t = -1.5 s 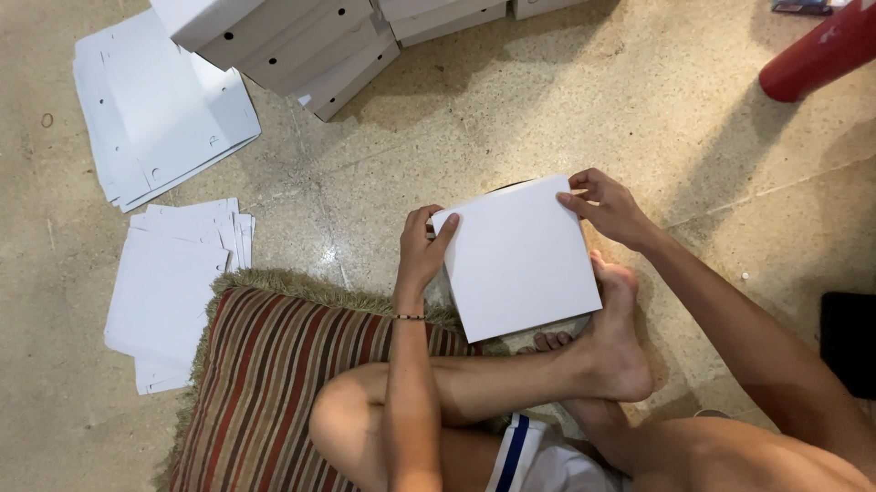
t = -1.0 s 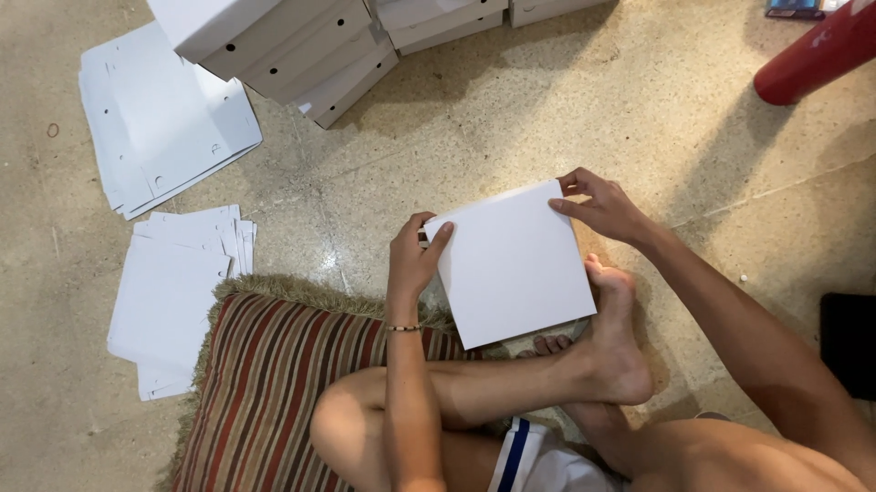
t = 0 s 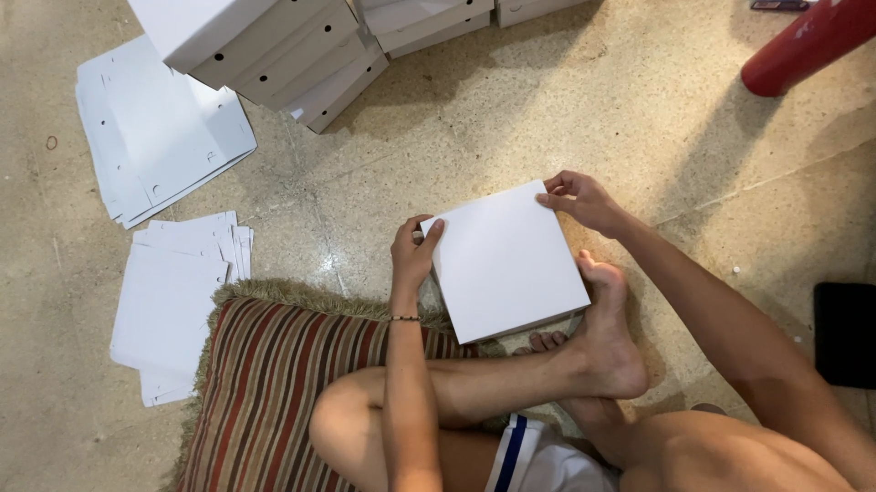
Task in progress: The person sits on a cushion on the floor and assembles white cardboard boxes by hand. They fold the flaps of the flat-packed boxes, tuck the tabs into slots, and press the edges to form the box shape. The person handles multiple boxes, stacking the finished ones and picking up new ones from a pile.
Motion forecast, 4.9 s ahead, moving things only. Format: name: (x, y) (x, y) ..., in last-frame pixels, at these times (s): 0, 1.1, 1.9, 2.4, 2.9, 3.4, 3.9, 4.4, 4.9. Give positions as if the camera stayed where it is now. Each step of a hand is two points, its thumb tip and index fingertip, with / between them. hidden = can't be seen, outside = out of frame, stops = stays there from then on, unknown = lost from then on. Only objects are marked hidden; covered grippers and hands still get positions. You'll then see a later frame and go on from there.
white cardboard box: (505, 262) (492, 262) (555, 141) outside hidden hidden hidden hidden hidden
white and grey cardboard lid blank: (168, 309) (168, 309) (168, 309) (168, 309) (168, 309) (168, 309) (163, 303) (134, 327) (382, 207)
left hand: (443, 218)/(434, 220) (453, 234)/(413, 218) (402, 233)/(403, 230) (418, 241)/(413, 234) (415, 234)/(407, 229) (210, 287)/(187, 288) (199, 345)/(192, 384) (155, 373)/(150, 382) (452, 264)/(452, 256)
right hand: (541, 200)/(544, 191) (531, 247)/(556, 199) (619, 191)/(613, 170) outside unknown

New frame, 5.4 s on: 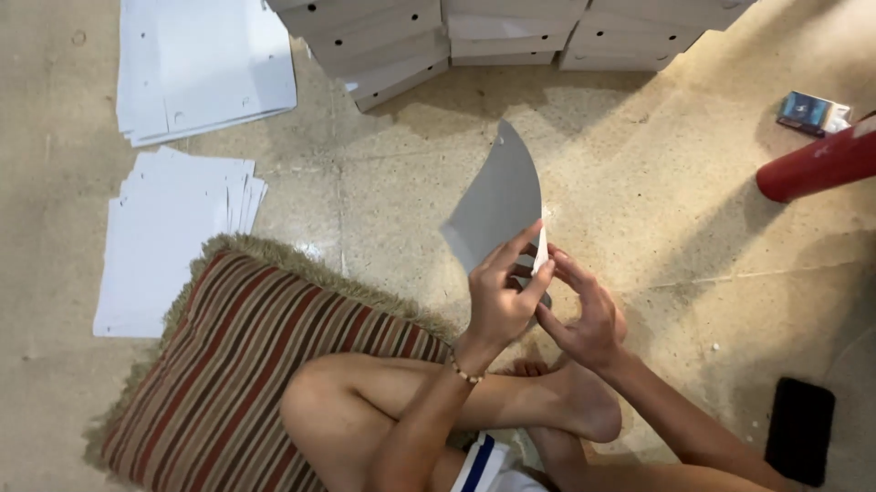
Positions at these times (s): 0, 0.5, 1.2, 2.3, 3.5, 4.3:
white and grey cardboard lid blank: (498, 209) (509, 278) (538, 314) (522, 305) (523, 306) (532, 309)
left hand: (547, 264)/(537, 224) (539, 280)/(523, 244) (543, 277)/(530, 262) (555, 289)/(545, 274) (552, 289)/(547, 273) (545, 284)/(532, 291)
right hand: (530, 299)/(556, 251) (558, 300)/(549, 287) (568, 284)/(561, 282) stops

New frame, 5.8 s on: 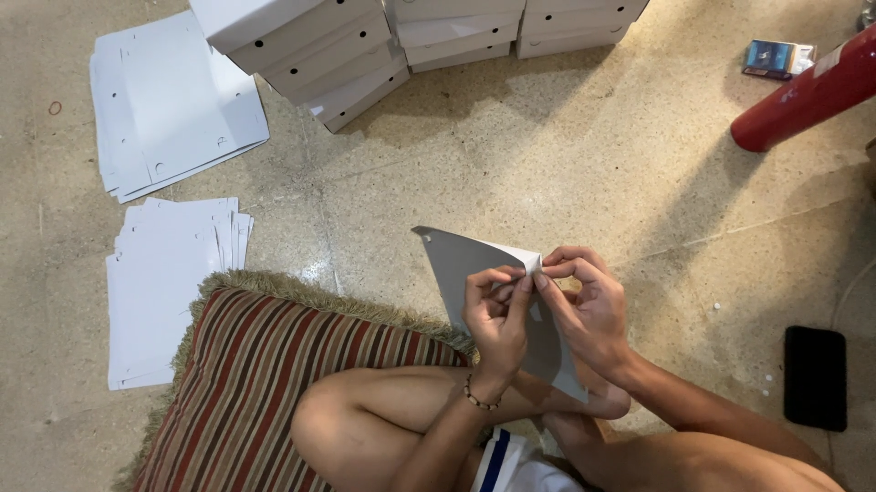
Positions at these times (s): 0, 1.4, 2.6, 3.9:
left hand: (523, 280)/(507, 279) (521, 277)/(524, 274) (535, 288)/(522, 276) (533, 286)/(528, 284)

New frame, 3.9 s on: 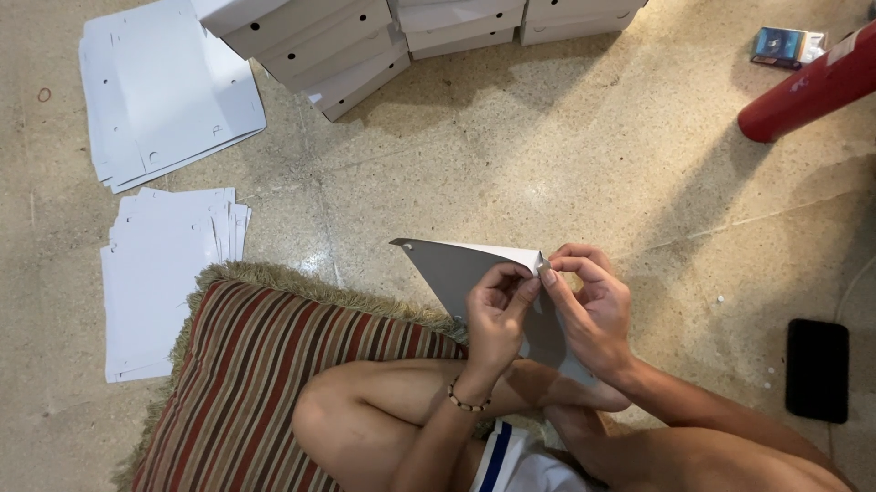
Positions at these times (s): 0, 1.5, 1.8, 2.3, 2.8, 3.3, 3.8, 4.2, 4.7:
white and grey cardboard lid blank: (490, 294) (464, 277) (462, 274) (460, 232) (456, 259) (488, 228) (513, 193) (473, 189) (458, 210)
left hand: (539, 279)/(533, 277) (530, 271)/(530, 260) (530, 272)/(532, 262) (539, 268)/(538, 251) (529, 280)/(537, 275) (524, 292)/(506, 258) (511, 299)/(509, 288) (510, 271)/(509, 257) (512, 261)/(506, 245)
right hand: (544, 270)/(541, 270) (537, 276)/(534, 269) (538, 276)/(533, 268) (540, 305)/(535, 271) (547, 295)/(549, 259) (583, 263)/(573, 263) (606, 197)/(601, 202) (568, 186)/(576, 134) (527, 282)/(529, 265)

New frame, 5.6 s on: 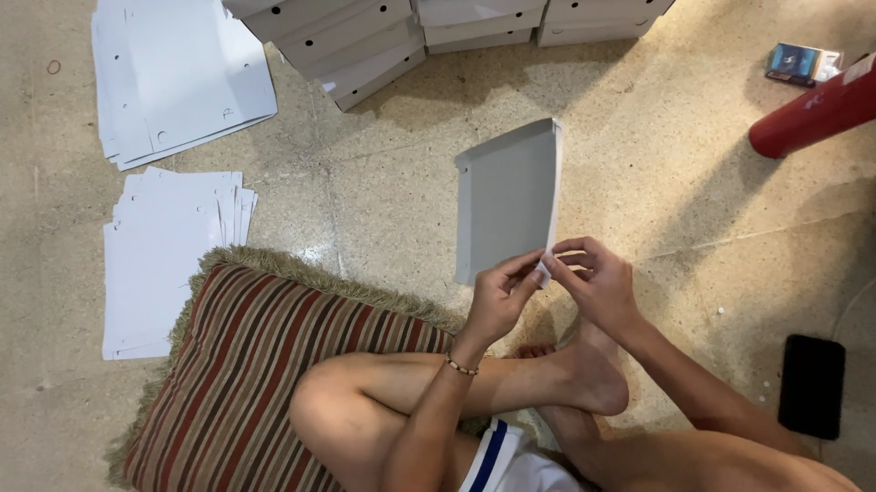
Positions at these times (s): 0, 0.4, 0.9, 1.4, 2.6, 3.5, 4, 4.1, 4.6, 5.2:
white and grey cardboard lid blank: (508, 205) (506, 211) (487, 226) (482, 217) (476, 211) (510, 217) (528, 213) (529, 207) (513, 191) (501, 208)
left hand: (543, 274)/(544, 250) (552, 286)/(530, 231) (548, 284)/(547, 269) (522, 269)/(518, 263) (522, 265)/(526, 263) (534, 293)/(518, 248) (546, 284)/(552, 279) (544, 277)/(547, 271) (534, 269)/(531, 257) (528, 263)/(526, 256)
right hand: (550, 263)/(556, 253) (551, 271)/(559, 263) (555, 265)/(553, 266) (539, 263)/(539, 274) (526, 272)/(527, 272) (588, 205)/(601, 173) (592, 196)/(609, 177) (575, 230)/(583, 215) (531, 287)/(543, 258) (550, 272)/(547, 267)

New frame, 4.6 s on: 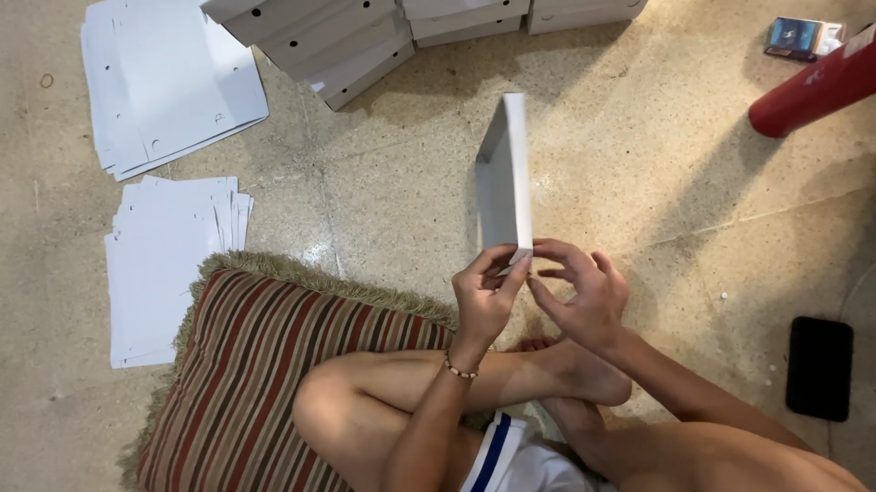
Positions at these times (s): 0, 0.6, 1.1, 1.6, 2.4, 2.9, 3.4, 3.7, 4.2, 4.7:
white and grey cardboard lid blank: (504, 184) (491, 202) (465, 256) (468, 258) (477, 251) (523, 211) (494, 198) (476, 217) (477, 218) (470, 215)
left hand: (527, 262)/(524, 251) (521, 257)/(519, 250) (533, 264)/(532, 259) (541, 276)/(541, 265) (538, 284)/(541, 215) (557, 285)/(560, 280) (533, 254)/(530, 248) (534, 256)/(528, 251) (536, 261)/(529, 257) (528, 262)/(517, 253)
right hand: (525, 281)/(536, 251) (543, 265)/(540, 260) (545, 263)/(544, 262) (545, 265)/(546, 261) (543, 251)/(561, 206) (585, 202)/(599, 187) (545, 257)/(545, 257) (541, 264)/(540, 263) (534, 270)/(538, 274) (531, 270)/(526, 275)

